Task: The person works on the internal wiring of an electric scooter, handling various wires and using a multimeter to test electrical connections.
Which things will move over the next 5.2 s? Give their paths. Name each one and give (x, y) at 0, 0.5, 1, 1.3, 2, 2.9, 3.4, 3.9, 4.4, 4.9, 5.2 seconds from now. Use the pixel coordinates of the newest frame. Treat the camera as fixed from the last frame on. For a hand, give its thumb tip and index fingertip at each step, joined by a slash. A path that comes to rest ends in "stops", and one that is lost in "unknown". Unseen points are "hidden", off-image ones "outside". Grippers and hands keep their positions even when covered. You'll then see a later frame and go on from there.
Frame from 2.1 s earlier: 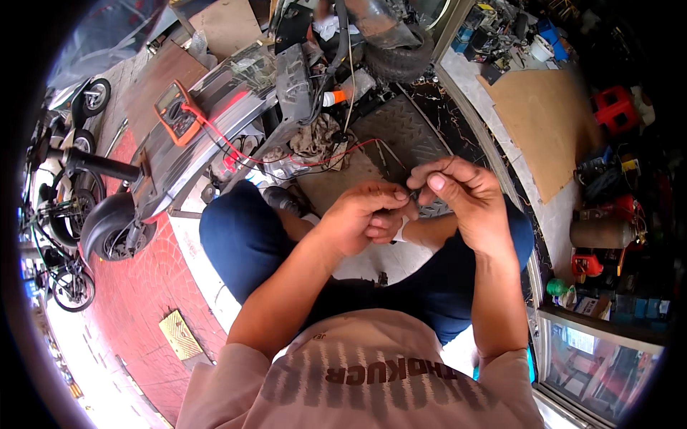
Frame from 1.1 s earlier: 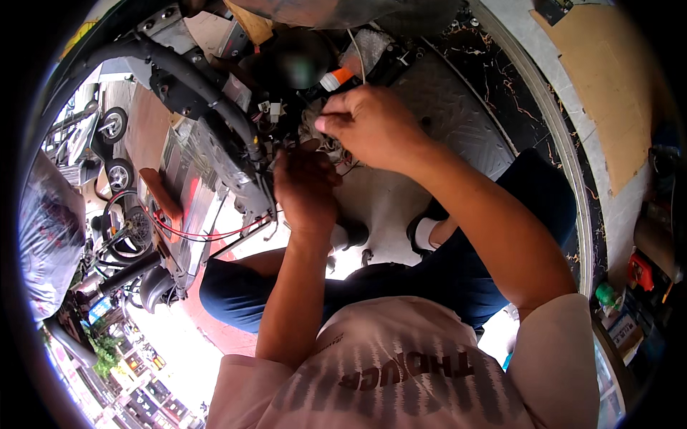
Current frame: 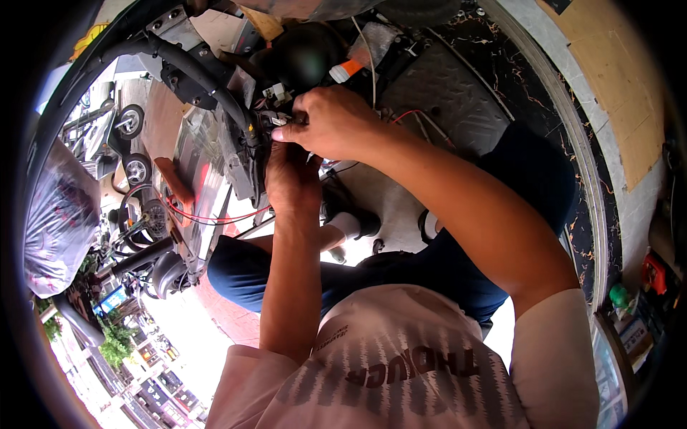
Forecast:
wire bundle with white connectors: (275, 116) (269, 110) (272, 120) (273, 118) (278, 122) (284, 121) (283, 122) (284, 127) (284, 124) (286, 112) (286, 111)
black cable with plug: hidden (281, 148) (281, 155) (271, 156) (278, 160) (290, 158) (287, 160) (290, 161) (290, 148) (296, 141) (297, 140)
left hand: (277, 131)/(290, 121) (278, 174)/(274, 161) (275, 178)/(261, 157) (257, 186)/(260, 164) (256, 181)/(267, 164) (272, 173)/(280, 152) (274, 175)/(282, 161) (287, 170)/(296, 161) (273, 143)/(280, 134) stops
right hand: (286, 131)/(305, 124) (277, 99)/(295, 94) (282, 115)/(302, 109) (284, 119)/(307, 114) (297, 142)/(301, 128) (301, 139)/(306, 129) (303, 142)/(306, 140) (304, 136)/(295, 131) (295, 143)/(297, 123) (290, 117)/(297, 124) (288, 119)/(299, 120)

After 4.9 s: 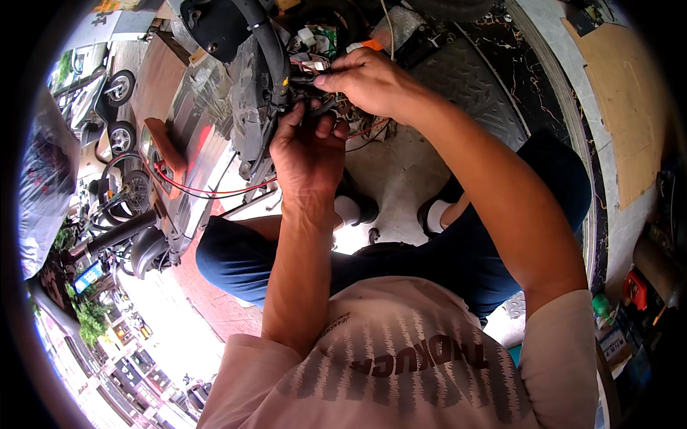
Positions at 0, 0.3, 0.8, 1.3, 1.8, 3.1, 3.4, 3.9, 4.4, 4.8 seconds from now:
short black jumper wire: hidden hidden hidden hidden hidden (362, 78) (367, 80) (372, 76) (378, 85) (375, 79)
wire bundle with white connectors: (310, 77) (311, 77) (309, 78) (309, 79) (309, 81) (311, 89) (315, 92) (328, 97) (333, 106) (344, 106)
black cable with plug: (319, 110) (320, 109) (322, 110) (322, 118) (314, 127) (311, 134) (315, 134) (318, 130) (329, 131) (334, 131)
left hand: (294, 107)/(303, 98) (294, 110)/(303, 100) (300, 118)/(299, 100) (299, 122)/(300, 103) (310, 136)/(315, 125) (317, 141)/(332, 134) (313, 151)/(330, 136) (315, 144)/(339, 166) (320, 154)/(343, 158) (335, 150)/(369, 163)
right hand: (316, 82)/(320, 92) (314, 85)/(322, 89) (319, 88)/(325, 89) (317, 93)/(328, 96) (317, 96)/(328, 96) (327, 118)/(332, 117) (339, 124)/(333, 117) (346, 121)/(340, 114) (350, 124)/(345, 117) (354, 124)/(354, 114)

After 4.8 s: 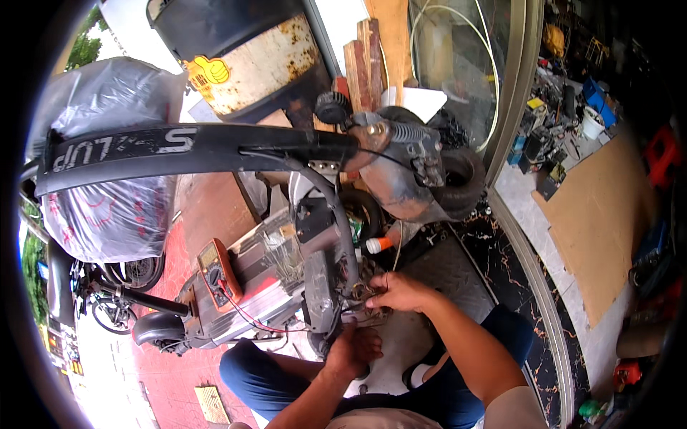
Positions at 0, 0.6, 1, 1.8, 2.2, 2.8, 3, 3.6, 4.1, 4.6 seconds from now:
short black jumper wire: (387, 278) (385, 273) (384, 269) (384, 265) (376, 276) (368, 289) (366, 290) (364, 288) (363, 287) (360, 284)
wire bundle with white connectors: (363, 292) (363, 290) (361, 285) (347, 274) (342, 276) (349, 272) stops
left hand: (349, 320)/(373, 333) (376, 317)/(382, 311) (364, 298)/(375, 293) (333, 289)/(338, 281) (341, 298)/(346, 297) (333, 282)/(349, 284) (331, 282)/(348, 284) (332, 285)/(346, 280) (333, 281)/(349, 282) (335, 278)/(345, 283)
right hand: (368, 305)/(368, 298) (369, 302)/(374, 289) (391, 275)/(384, 272) (389, 273)/(392, 280) (383, 283)/(386, 287) (377, 296)/(377, 306) (375, 297)/(373, 307) (370, 294)/(375, 306) (369, 294)/(370, 307) (366, 290)/(372, 300)

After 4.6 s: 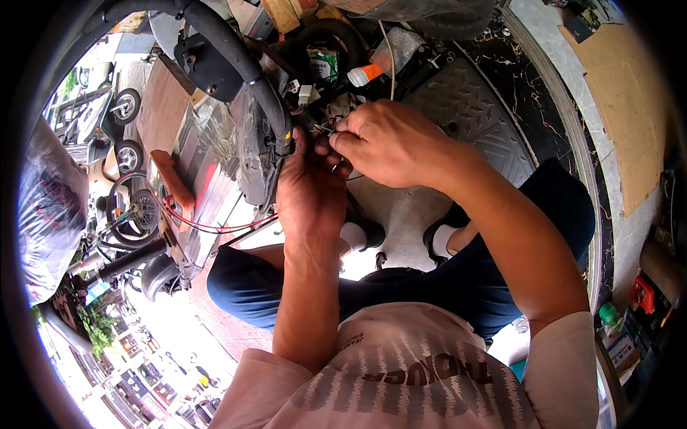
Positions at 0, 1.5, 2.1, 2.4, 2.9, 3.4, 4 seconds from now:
short black jumper wire: (331, 131) (339, 119) (361, 169) (359, 161) (358, 157) (354, 152) (353, 147)
wire bundle with white connectors: (304, 120) (327, 127) stops
left hand: (291, 132)/(307, 136) (372, 193)/(384, 193) (348, 183)/(363, 180) (325, 151)/(341, 143) (328, 158)/(336, 146) (327, 171)/(343, 148) (335, 185)/(342, 143)
right hand: (341, 139)/(356, 151) (341, 124)/(358, 127) (373, 167)/(370, 161) (373, 160)/(372, 156) (374, 151)/(374, 145) (370, 143)/(372, 141) (370, 138)/(371, 136)

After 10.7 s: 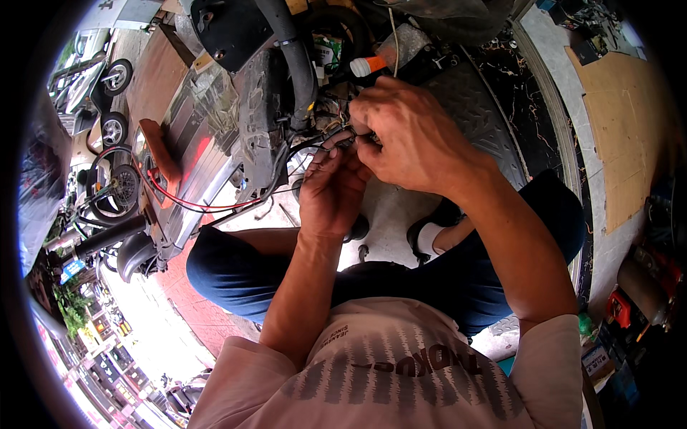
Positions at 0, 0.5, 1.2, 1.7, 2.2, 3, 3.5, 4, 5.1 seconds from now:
short black jumper wire: (354, 138) (355, 137) hidden hidden (359, 135) (357, 139) (358, 139) (355, 139) (353, 121)
left hand: (333, 152)/(348, 127) (335, 153)/(349, 125) (342, 154)/(355, 134) (345, 154)/(357, 133) (342, 153)/(352, 129) (330, 153)/(345, 133) (332, 153)/(345, 134) (336, 150)/(347, 131) (326, 140)/(330, 134)
right hand: (370, 141)/(365, 123) (368, 141)/(362, 121) (370, 143)/(366, 119) (366, 138)/(373, 125) (372, 137)/(370, 122) (370, 142)/(364, 123) (366, 139)/(371, 128) (363, 138)/(363, 126) (362, 122)/(365, 113)

